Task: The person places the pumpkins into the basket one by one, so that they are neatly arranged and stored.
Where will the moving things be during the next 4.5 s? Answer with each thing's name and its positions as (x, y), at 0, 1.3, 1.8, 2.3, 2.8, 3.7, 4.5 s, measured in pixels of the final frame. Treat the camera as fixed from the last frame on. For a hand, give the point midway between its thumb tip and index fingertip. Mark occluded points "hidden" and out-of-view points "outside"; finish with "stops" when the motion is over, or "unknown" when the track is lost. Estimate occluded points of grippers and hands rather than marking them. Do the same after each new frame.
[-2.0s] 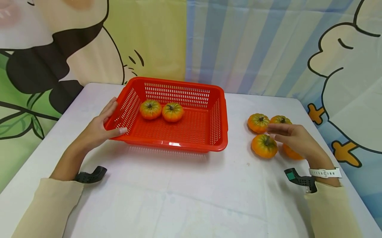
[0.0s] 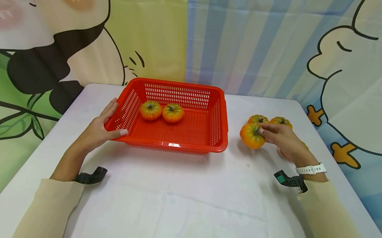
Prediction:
small orange pumpkin: (252, 136) (236, 112) (223, 104) (211, 100) (203, 100) (197, 105) (196, 106)
right hand: (257, 128) (240, 105) (227, 97) (214, 92) (205, 93) (197, 97) (195, 99)

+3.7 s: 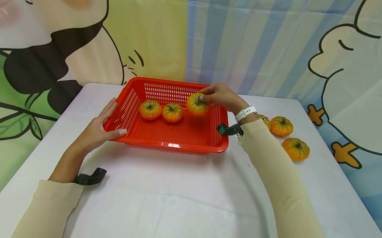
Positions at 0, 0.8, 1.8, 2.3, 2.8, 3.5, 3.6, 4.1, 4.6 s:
small orange pumpkin: (198, 104) (196, 106) (196, 110) stops
right hand: (198, 96) (195, 99) (193, 104) (195, 107) (195, 99) (196, 98) (195, 100) (198, 102) (210, 98)

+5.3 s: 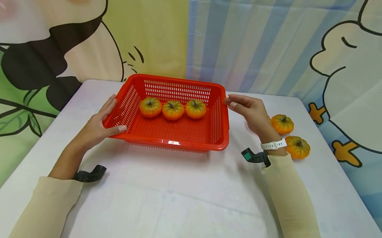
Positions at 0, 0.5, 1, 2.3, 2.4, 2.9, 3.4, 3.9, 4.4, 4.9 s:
small orange pumpkin: (261, 122) (261, 122) (261, 122) (261, 122) (261, 122) (258, 123) (259, 122) (254, 117) (247, 114) (247, 107)
right hand: (228, 100) (238, 106) (253, 105) (269, 110) (267, 111) (261, 118) (261, 118) (256, 114) (249, 110) (250, 102)

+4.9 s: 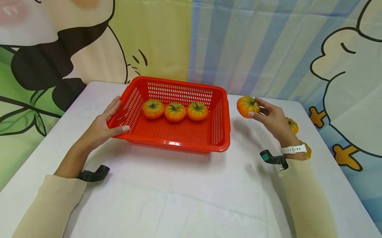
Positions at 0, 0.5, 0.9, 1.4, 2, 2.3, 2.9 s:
small orange pumpkin: (248, 107) (242, 101) (236, 97) (225, 94) (208, 90) (199, 89) (179, 87)
right hand: (251, 105) (246, 98) (240, 95) (229, 92) (212, 88) (202, 86) (181, 84)

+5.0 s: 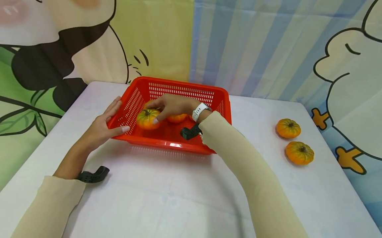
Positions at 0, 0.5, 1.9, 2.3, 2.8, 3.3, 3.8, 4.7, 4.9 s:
small orange pumpkin: (149, 119) (150, 129) stops
right hand: (146, 115) (147, 126) (151, 124) (150, 122) (148, 115) (152, 117) (158, 113) (183, 107) (187, 112)

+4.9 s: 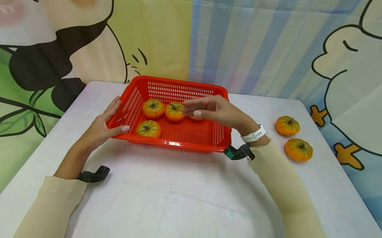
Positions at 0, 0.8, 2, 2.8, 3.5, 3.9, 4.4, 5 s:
small orange pumpkin: (298, 150) (298, 150) (298, 150) (298, 150) (299, 150) (294, 150) (293, 149) (286, 144)
right hand: (187, 111) (218, 116) (256, 133) (307, 144) (305, 149) (303, 149) (300, 147) (293, 142)

